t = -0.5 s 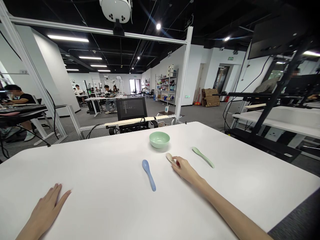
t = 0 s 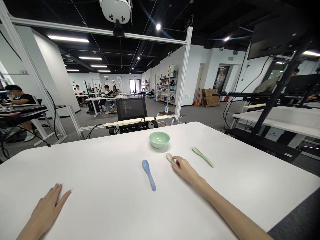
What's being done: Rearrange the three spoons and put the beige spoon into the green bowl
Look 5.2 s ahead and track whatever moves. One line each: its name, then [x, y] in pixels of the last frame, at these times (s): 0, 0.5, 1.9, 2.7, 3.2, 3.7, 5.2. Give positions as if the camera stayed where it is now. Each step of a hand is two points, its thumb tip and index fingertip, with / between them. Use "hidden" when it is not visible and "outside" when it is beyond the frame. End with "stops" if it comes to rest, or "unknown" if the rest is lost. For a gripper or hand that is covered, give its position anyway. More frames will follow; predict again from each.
beige spoon: [174, 162] [175, 165] [172, 146] [164, 136] [175, 163] [175, 163] [176, 166]
left hand: [63, 200]/[66, 190] [65, 194]/[64, 184] [66, 192]/[65, 185] [66, 193]/[65, 185] [67, 193]/[66, 184] [68, 192]/[66, 185] [65, 193]/[65, 185]
right hand: [173, 163]/[171, 162] [181, 155]/[178, 148] [172, 148]/[172, 148] [166, 139]/[165, 139] [177, 166]/[174, 163] [177, 166]/[174, 164] [161, 142]/[162, 141]

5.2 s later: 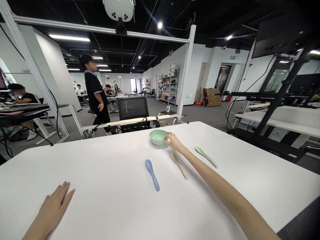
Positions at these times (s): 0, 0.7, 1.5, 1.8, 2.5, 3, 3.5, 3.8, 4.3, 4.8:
beige spoon: [179, 166] [179, 166] [179, 166] [179, 166] [179, 165] [171, 136] [166, 138] stops
right hand: [164, 141]/[164, 140] [167, 143]/[168, 142] [182, 156]/[178, 150] [182, 157]/[179, 153] [180, 167]/[179, 164] [173, 137]/[172, 139] [166, 139]/[167, 140] [168, 135]/[168, 135] [188, 158]/[184, 152] [187, 160]/[183, 156]

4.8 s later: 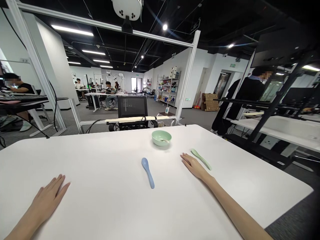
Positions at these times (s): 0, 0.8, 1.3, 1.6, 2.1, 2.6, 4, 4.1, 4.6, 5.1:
beige spoon: [163, 140] [164, 140] [167, 136] [174, 161] [174, 162] stops
blue spoon: [148, 172] [148, 172] [148, 172] [148, 172] [148, 172] [148, 172] [148, 172] [148, 172] [165, 158] [198, 157]
green spoon: [201, 159] [201, 159] [201, 159] [201, 159] [201, 159] [201, 159] [135, 169] [132, 171] [145, 173] [148, 172]
left hand: [65, 184]/[62, 177] [65, 184]/[63, 177] [66, 185]/[63, 177] [66, 184]/[62, 177] [66, 184]/[63, 177] [66, 184]/[63, 177] [137, 161]/[138, 177] [134, 160]/[134, 177] [146, 166]/[143, 174] [151, 172]/[146, 168]
right hand: [182, 160]/[179, 157] [163, 139]/[163, 140] [169, 138]/[167, 136] [177, 162]/[175, 162] [176, 165]/[174, 163] [175, 164]/[173, 163] [138, 173]/[142, 174] [139, 172]/[142, 172] [165, 162]/[162, 155] [199, 159]/[195, 156]

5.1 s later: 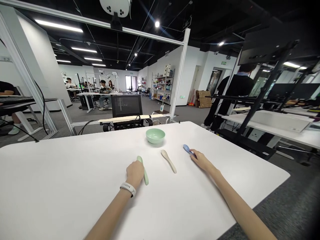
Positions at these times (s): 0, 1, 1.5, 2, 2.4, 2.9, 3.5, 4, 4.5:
left hand: [146, 169]/[141, 166] [146, 171]/[141, 167] [146, 172]/[141, 167] [146, 171]/[141, 166] [137, 162]/[135, 163] [68, 178]/[72, 169] [67, 185]/[72, 175] [66, 184]/[67, 176] [67, 185]/[67, 176]
right hand: [191, 154]/[188, 151] [191, 154]/[190, 152] [189, 152]/[189, 154] [190, 152]/[189, 154] [191, 151]/[190, 148] [171, 153]/[169, 148] [171, 154]/[169, 150] [172, 153]/[170, 151] [171, 156]/[169, 155]

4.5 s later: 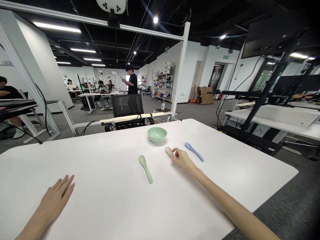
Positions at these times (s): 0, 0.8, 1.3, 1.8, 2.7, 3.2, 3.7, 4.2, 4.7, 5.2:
beige spoon: [172, 155] [158, 136] [159, 137] [159, 137] [159, 136] [157, 134] [186, 151] [189, 154] stops
blue spoon: [194, 151] [194, 151] [194, 151] [194, 151] [194, 151] [194, 151] [194, 151] [192, 150] [173, 160] [172, 159]
right hand: [173, 155]/[171, 153] [160, 135]/[160, 136] [174, 147]/[172, 142] [177, 155]/[174, 151] [161, 134]/[160, 134] [161, 133]/[160, 132] [188, 149]/[187, 153] [191, 148]/[195, 152] [171, 158]/[176, 165] [170, 159]/[174, 164]

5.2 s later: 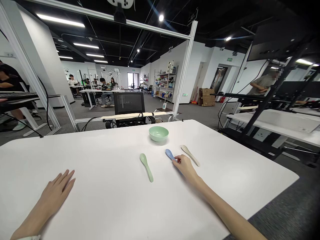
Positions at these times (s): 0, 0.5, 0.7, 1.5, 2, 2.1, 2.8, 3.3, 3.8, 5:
beige spoon: [190, 155] [190, 155] [189, 153] [195, 152] [195, 152] [195, 152] [196, 153] [197, 154] [197, 154] [165, 132]
right hand: [171, 158]/[175, 164] [176, 153]/[177, 154] [187, 152]/[190, 151] [194, 148]/[195, 154] [194, 149]/[196, 154] [194, 149]/[196, 154] [185, 150]/[182, 145] [177, 154]/[174, 149] [177, 154]/[174, 150] [167, 132]/[166, 134]

